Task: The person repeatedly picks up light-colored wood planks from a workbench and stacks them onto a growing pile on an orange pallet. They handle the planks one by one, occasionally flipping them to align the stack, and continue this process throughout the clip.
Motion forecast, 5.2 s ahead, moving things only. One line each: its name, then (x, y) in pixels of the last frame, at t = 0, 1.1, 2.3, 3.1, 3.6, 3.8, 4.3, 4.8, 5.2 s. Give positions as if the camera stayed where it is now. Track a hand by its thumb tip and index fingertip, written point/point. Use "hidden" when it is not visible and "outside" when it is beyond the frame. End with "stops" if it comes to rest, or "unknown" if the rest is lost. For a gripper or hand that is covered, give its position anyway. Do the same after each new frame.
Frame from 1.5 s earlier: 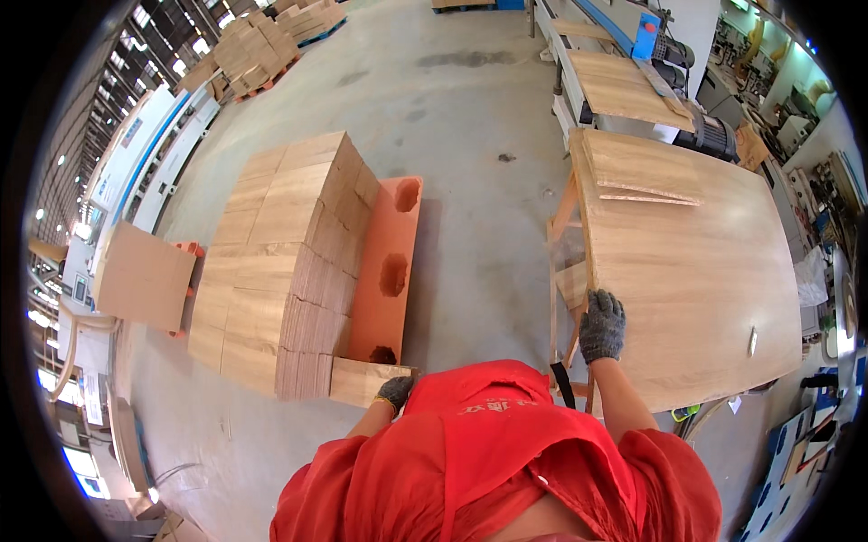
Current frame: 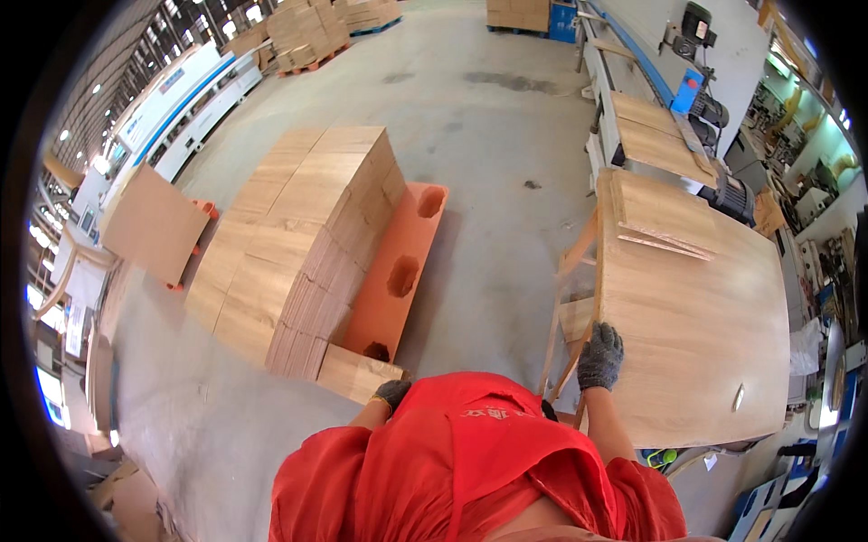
bundle of light wood planks: (665, 217) (665, 217) (665, 217) (662, 213) (678, 256) (673, 308) (646, 388) (647, 433) (650, 449)
left hand: (411, 392)/(408, 391) (411, 393)/(409, 389) (408, 354)/(409, 350) (624, 176)/(621, 183) (626, 264)/(623, 255) (615, 353)/(620, 333) (593, 358)/(595, 360) (575, 275)/(582, 283) (589, 270)/(594, 279)
right hand: (592, 344)/(598, 324) (590, 344)/(597, 325) (585, 344)/(601, 323) (661, 250)/(668, 272) (683, 295)/(686, 305) (690, 343)/(689, 341) (699, 450)/(706, 455) (689, 473)/(670, 473) (694, 476)/(674, 475)

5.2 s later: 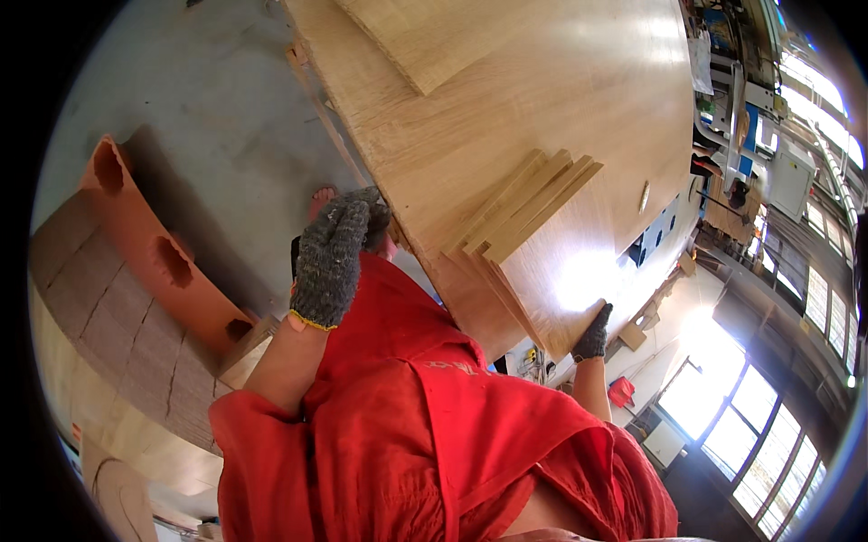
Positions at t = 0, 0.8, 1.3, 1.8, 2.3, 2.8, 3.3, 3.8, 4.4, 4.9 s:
bundle of light wood planks: (549, 257) (557, 269) (525, 310) (519, 307) (539, 308) (551, 305) (591, 309) (547, 287) (470, 356) (306, 448)
left hand: (364, 214)/(380, 201) (516, 247)/(497, 187) (445, 339)/(438, 290) (470, 265)/(463, 212) (405, 283)/(381, 257) (369, 291)/(357, 265) (431, 325)/(431, 257) (444, 331)/(444, 225) (380, 345)/(350, 294) (235, 392)/(235, 357)
right hand: (611, 304)/(588, 291) (595, 294)/(581, 279) (571, 321)/(575, 303) (586, 309)/(598, 293) (582, 269)/(587, 245) (598, 258)/(593, 214) (597, 316)/(625, 267) (550, 297)/(563, 268) (555, 257)/(553, 229) (449, 281)/(445, 225)

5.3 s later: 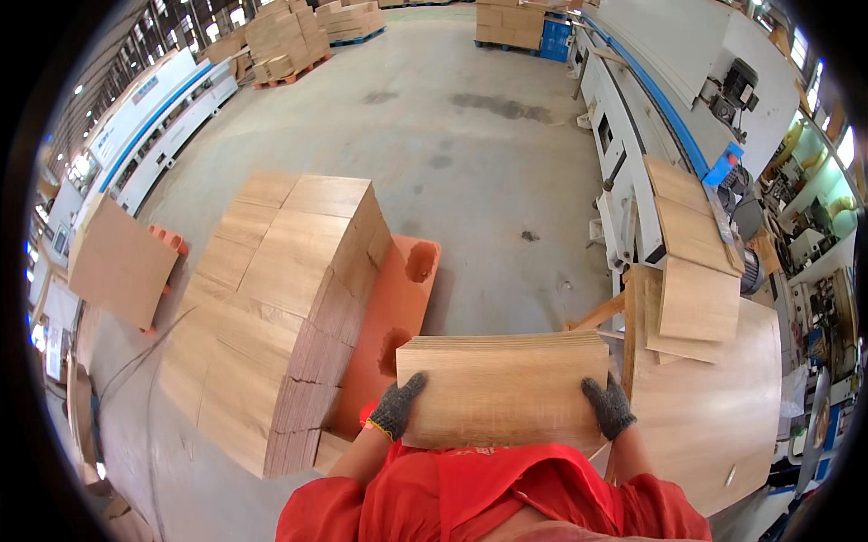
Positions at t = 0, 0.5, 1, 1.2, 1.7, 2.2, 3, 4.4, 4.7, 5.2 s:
bundle of light wood planks: (502, 390) (498, 295) (502, 218) (497, 187) (495, 160) (497, 152) (489, 161) (491, 141) stops
left hand: (422, 376)/(424, 378) (423, 284)/(427, 293) (437, 210)/(442, 222) (439, 184)/(442, 194) (441, 154)/(444, 167) (440, 157)/(442, 171) (437, 159)/(442, 174) (435, 158)/(437, 172) (434, 160)/(439, 172) (451, 147)/(449, 165)
right hand: (584, 383)/(590, 369) (568, 283)/(575, 272) (561, 202)/(566, 202) (552, 171)/(558, 174) (544, 147)/(555, 147) (539, 133)/(546, 134) unknown

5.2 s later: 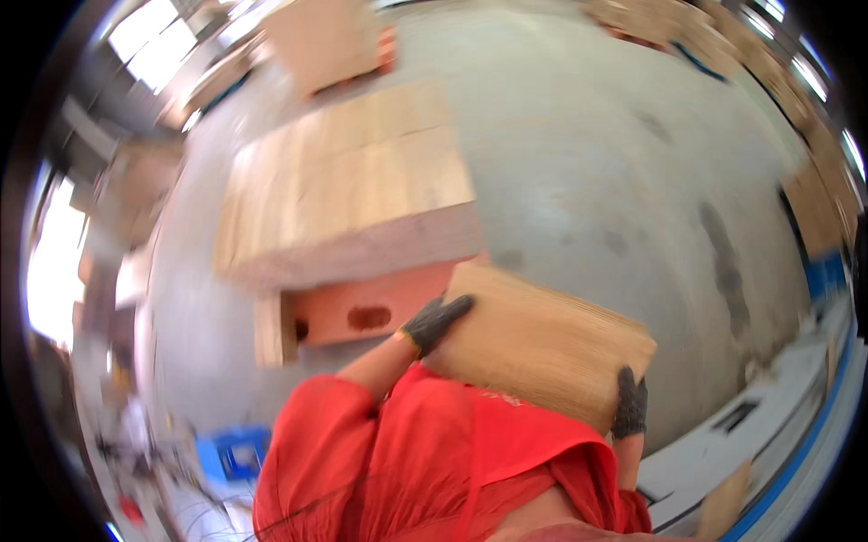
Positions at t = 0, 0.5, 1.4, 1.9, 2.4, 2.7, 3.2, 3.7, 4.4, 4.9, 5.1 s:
bundle of light wood planks: (542, 346) (530, 354) (431, 441) (480, 457) (478, 469) (445, 487) (452, 488) (447, 509) (441, 510) (440, 515) (443, 530)
left hand: (468, 302)/(471, 305) (464, 294)/(472, 301) (434, 344)/(443, 358) (548, 434)/(545, 420) (535, 449)/(539, 428) (489, 475)/(488, 469) (469, 458)/(463, 448) (460, 484)/(455, 476) (443, 475)/(450, 465) (435, 485)/(449, 480) (428, 501)/(440, 493)
right hand: (625, 367)/(628, 355) (611, 391)/(622, 383) (407, 522)/outside (436, 514)/(435, 513) (421, 516)/(421, 514) (392, 531)/(397, 526) (404, 540)/(411, 533) outside outside outside outside

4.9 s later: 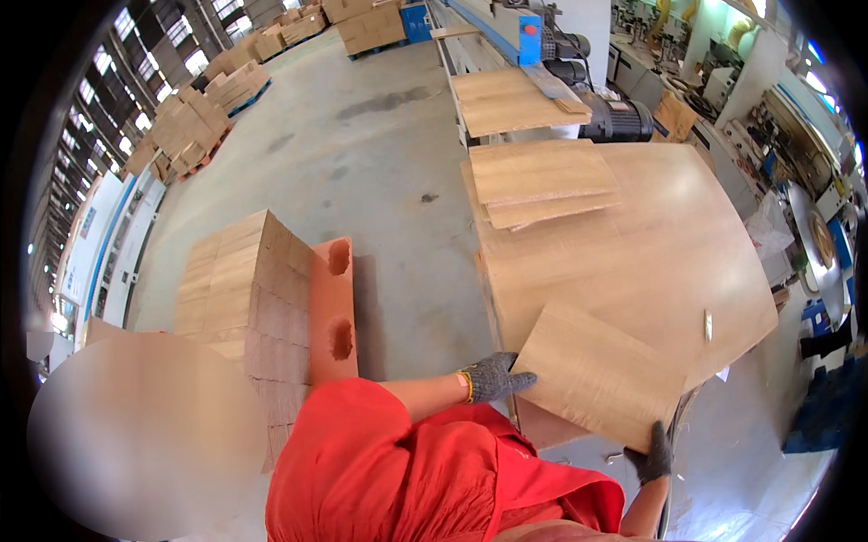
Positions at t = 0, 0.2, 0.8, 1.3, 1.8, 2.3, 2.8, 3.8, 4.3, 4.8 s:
bundle of light wood planks: (599, 375) (627, 373) (549, 337) stops
short stack of light wood planks: (342, 445) (342, 445) (342, 445) (342, 445) (342, 445) (342, 444) (341, 430) (315, 437) (298, 427) (330, 416)
left hand: (534, 377)/(533, 365) (564, 386)/(557, 376) (451, 418)/(447, 407) (353, 468)/(352, 468) (314, 488)/(330, 487) (316, 471)/(321, 464) (339, 462)/(340, 460) (341, 482)/(348, 475) (336, 476)/(345, 471) (337, 484)/(360, 487)
right hand: (657, 425)/(652, 420) (685, 403)/(674, 400) (741, 298)/(754, 283) (376, 360)/(371, 359) (407, 432)/(407, 439) (391, 422)/(389, 429) (376, 384)/(380, 390) (317, 370)/(323, 371) (335, 417)/(336, 411) (386, 411)/(387, 410)

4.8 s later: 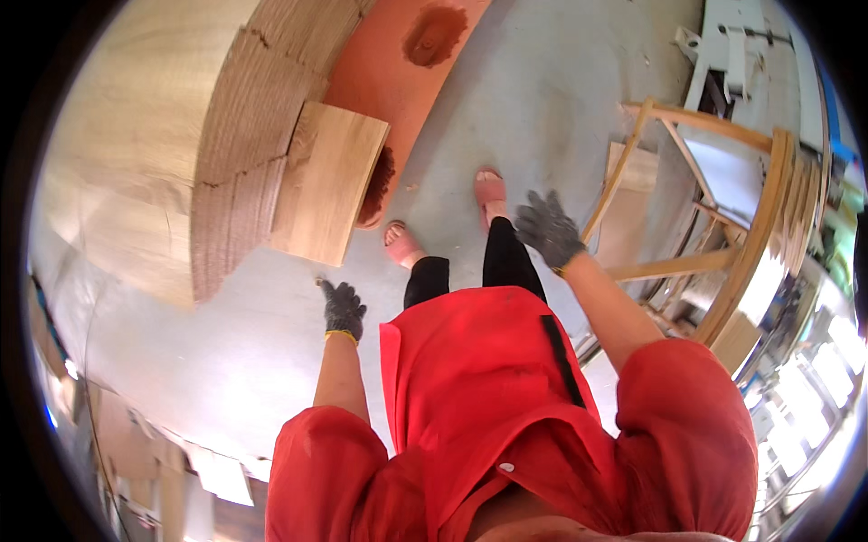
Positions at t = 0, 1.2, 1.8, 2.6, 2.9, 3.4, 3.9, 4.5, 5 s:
bundle of light wood planks: (735, 341) (714, 353) (715, 384) (711, 367) (716, 368) (716, 363) (714, 355) (730, 362) (730, 362)
left hand: (322, 281)/(346, 281) (740, 346)/(734, 326) (731, 346)/(731, 315) (733, 347)/(720, 328) (733, 344)/(719, 322) (724, 341)/(706, 325) (711, 331)/(699, 302) (524, 323)/(528, 294) (494, 323)/(497, 299)
right hand: (518, 228)/(510, 221) (702, 383)/(694, 366) (701, 417)/(694, 399) (680, 390)/(671, 373) (684, 390)/(675, 374) (689, 383)/(679, 367) (703, 377)/(701, 368) (761, 377)/(780, 383) (758, 376)/(785, 368)

